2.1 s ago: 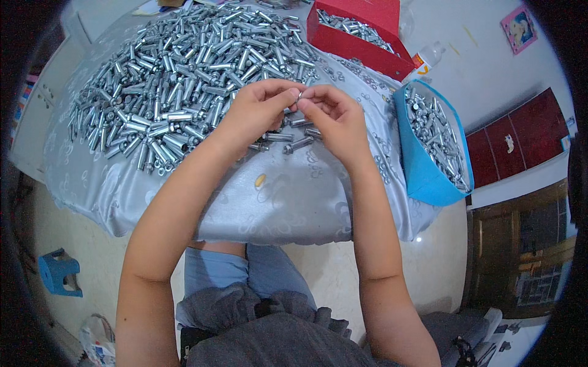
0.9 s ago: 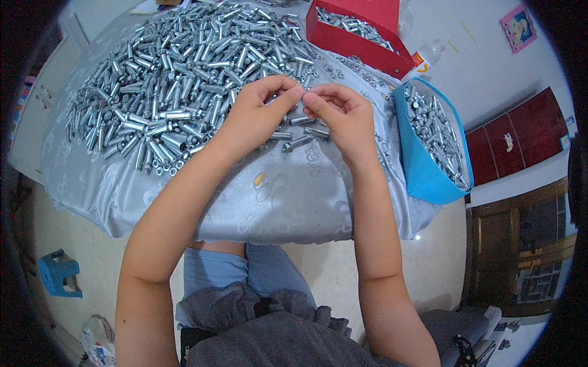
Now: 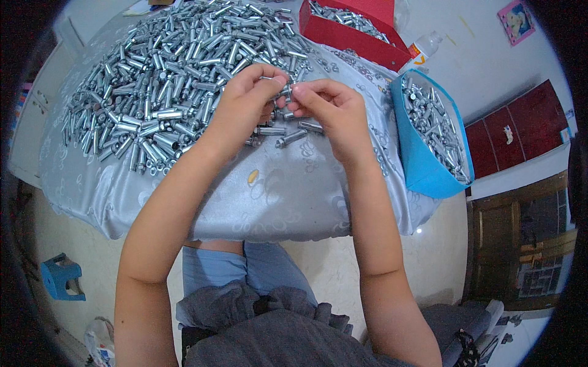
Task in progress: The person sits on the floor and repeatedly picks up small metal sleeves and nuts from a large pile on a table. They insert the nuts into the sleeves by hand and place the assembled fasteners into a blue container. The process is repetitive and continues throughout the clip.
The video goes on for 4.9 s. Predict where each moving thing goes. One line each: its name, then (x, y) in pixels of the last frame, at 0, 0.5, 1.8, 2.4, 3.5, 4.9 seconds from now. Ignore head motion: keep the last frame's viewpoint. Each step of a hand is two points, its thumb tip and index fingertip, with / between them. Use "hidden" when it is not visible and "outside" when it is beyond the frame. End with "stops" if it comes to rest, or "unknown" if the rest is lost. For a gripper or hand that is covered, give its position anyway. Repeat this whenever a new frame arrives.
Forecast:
silver sleeve anchor bolt: (283, 91) (288, 98) (269, 88) (272, 90) (273, 101) (277, 99)
small silver hex nut: (289, 89) hidden (283, 82) (278, 88) (284, 101) (284, 99)
left hand: (282, 79)/(287, 81) (290, 76)/(288, 97) (270, 78)/(274, 93) (270, 68)/(270, 83) (278, 74)/(278, 87) (280, 75)/(279, 91)
right hand: (298, 92)/(293, 90) (290, 97)/(290, 83) (288, 91)/(288, 81) (286, 99)/(284, 84) (287, 109)/(287, 96) (288, 106)/(289, 95)

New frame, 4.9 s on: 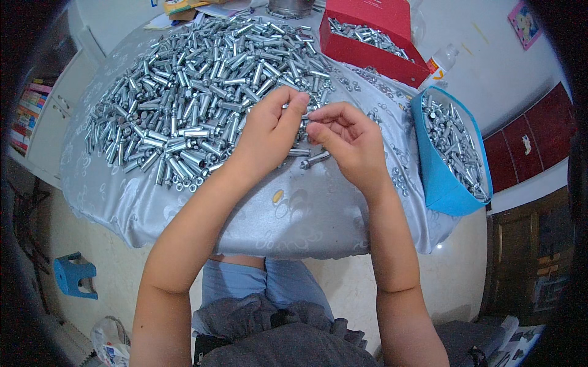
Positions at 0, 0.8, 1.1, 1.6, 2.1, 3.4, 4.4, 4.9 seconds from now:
silver sleeve anchor bolt: (301, 122) (300, 123) (302, 126) (303, 123) (307, 127) (350, 135) stops
left hand: (304, 98)/(303, 113) (306, 100)/(305, 116) (309, 101)/(309, 118) (305, 100)/(307, 115) (307, 102)/(309, 118) (321, 133)/(318, 136) (311, 100)/(335, 135) (359, 204)/(363, 214)
right hand: (313, 129)/(313, 118) (315, 128)/(314, 127) (312, 130)/(311, 122) (315, 127)/(318, 120) (315, 144)/(319, 126) (389, 92)/(373, 113) (430, 98)/(414, 109) (395, 96)/(382, 108)

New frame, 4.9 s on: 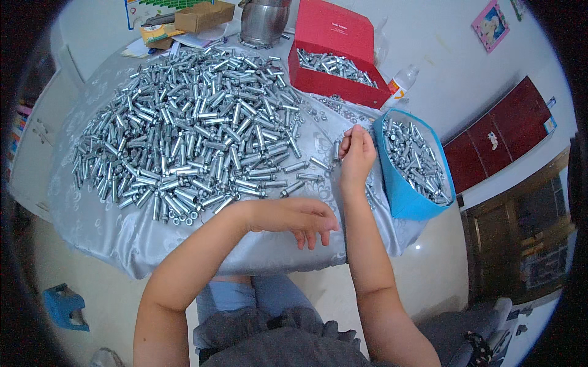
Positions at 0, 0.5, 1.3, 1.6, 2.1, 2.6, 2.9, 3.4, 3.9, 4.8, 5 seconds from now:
left hand: (332, 224)/(336, 230) (337, 230)/(343, 230) (290, 145)/(300, 136) (310, 190)/(299, 149) (282, 155)/(278, 139) (288, 156)/(281, 142) (295, 162)/(286, 144) (293, 160)/(279, 141) (289, 161)/(277, 144) (274, 155)/(271, 150) (276, 156)/(275, 153)
right hand: (358, 126)/(347, 137) (330, 118)/(329, 119) (312, 133)/(316, 128) (304, 128)/(310, 119) (268, 53)/(276, 49) (251, 66)/(259, 63) (246, 66)/(256, 69) (238, 60)/(246, 59) (226, 63)/(233, 59) (215, 59)/(224, 55) (212, 58)/(220, 53)

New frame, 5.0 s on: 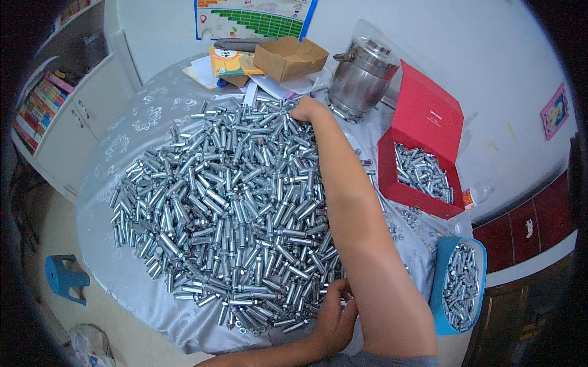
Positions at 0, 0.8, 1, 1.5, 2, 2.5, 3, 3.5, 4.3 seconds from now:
handful of silver anchor bolts: (296, 110) (358, 102) (397, 182) (411, 266) (416, 264) (412, 258) (405, 269) (371, 310) (413, 272)
left hand: (355, 298)/(352, 286) (362, 287)/(359, 279) (347, 272)/(345, 267) (352, 273)/(347, 263) (363, 280)/(357, 266) (373, 289)/(368, 275) (360, 279)/(354, 264) (371, 299)/(364, 285) (335, 253)/(345, 232)
right hand: (292, 115)/(301, 109) (354, 82)/(345, 88) (395, 154)/(379, 157) (414, 250)/(403, 246) (423, 249)/(411, 241) (416, 243)/(407, 236) (406, 251)/(401, 243) (370, 298)/(360, 289) (419, 253)/(411, 252)

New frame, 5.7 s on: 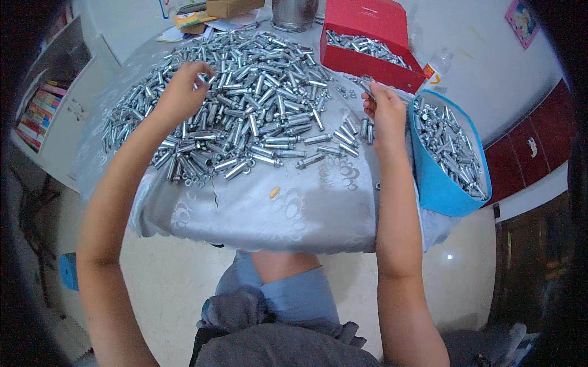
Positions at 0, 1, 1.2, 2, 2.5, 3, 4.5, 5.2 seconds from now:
silver sleeve anchor bolt: (367, 88) (355, 87) stops
left hand: (201, 84)/(207, 72) (204, 125)/(207, 120) (210, 131)/(217, 127) (203, 125)/(205, 122) (187, 122)/(199, 118) (183, 121)/(202, 89) (211, 114)/(215, 108) (190, 93)/(196, 84)
right hand: (373, 84)/(366, 86) (363, 84)/(355, 85) (362, 84)/(355, 85) (358, 85)/(351, 88) (355, 85)/(349, 88) (362, 82)/(355, 83) stops

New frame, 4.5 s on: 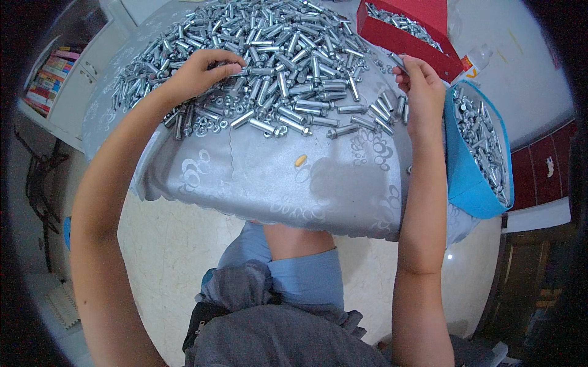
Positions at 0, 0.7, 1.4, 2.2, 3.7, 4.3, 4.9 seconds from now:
silver sleeve anchor bolt: (399, 63) (396, 62) (396, 63) hidden (398, 69) (386, 66) (378, 68)
silver sleeve anchor bolt: hidden hidden hidden hidden hidden (198, 28) (296, 31)
left hand: (238, 70)/(242, 65) (215, 48)/(223, 40) (174, 81)/(177, 73) (199, 51)/(201, 48) (204, 40)/(206, 39) (215, 26)/(210, 23) (296, 2)/(305, 12)

